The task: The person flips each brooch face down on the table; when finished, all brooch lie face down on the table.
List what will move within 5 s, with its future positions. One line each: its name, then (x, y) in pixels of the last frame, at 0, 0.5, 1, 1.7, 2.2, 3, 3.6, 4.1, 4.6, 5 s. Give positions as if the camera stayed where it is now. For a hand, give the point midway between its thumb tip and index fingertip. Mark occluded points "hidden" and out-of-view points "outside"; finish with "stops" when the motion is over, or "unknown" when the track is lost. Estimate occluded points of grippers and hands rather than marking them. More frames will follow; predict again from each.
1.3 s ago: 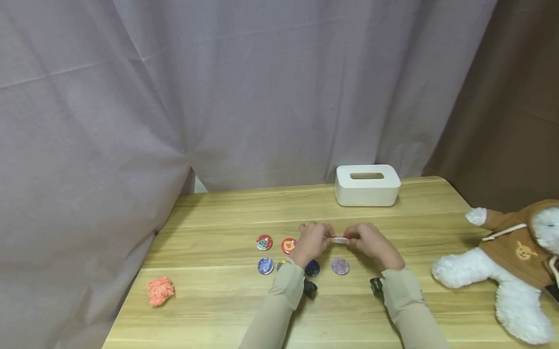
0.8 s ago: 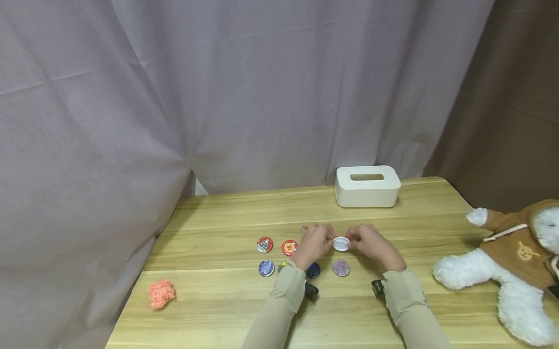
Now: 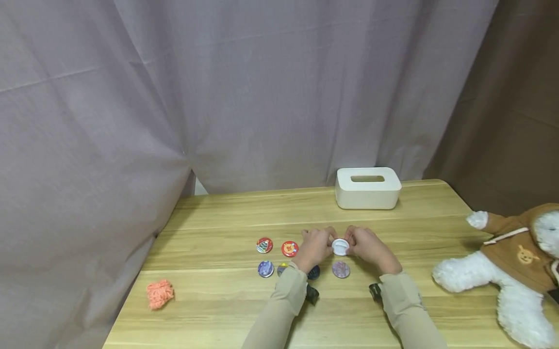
left hand: (342, 242) (343, 243) (343, 244) (343, 247) (342, 248) (335, 240) (322, 243) (318, 248) stops
right hand: (355, 246) (354, 246) (352, 246) (352, 248) (354, 245) (346, 234) (329, 235) (325, 242) (327, 246) (329, 248)

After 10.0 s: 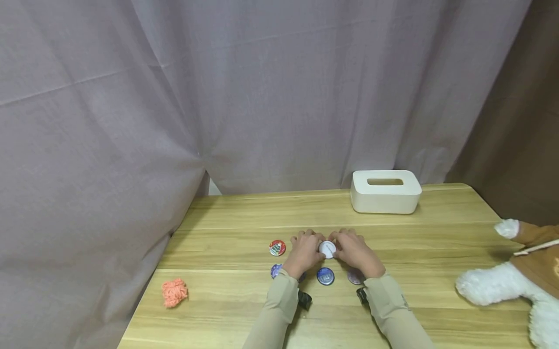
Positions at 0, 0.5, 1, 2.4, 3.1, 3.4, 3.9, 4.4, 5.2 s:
left hand: (334, 248) (334, 249) (333, 249) (309, 247) stops
right hand: (340, 248) (340, 249) (341, 249) (319, 245) (314, 251) stops

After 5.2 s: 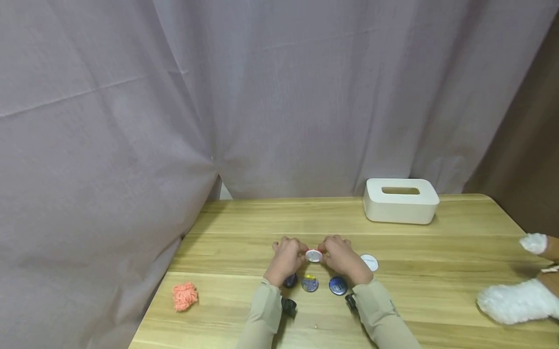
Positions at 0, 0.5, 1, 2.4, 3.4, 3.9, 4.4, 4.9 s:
left hand: (319, 256) (316, 253) (318, 254) (321, 260) (320, 262) (320, 255) (307, 253) (295, 255)
right hand: (329, 258) (329, 261) (329, 256) (329, 259) (329, 258) (328, 252) (318, 249) (304, 252)

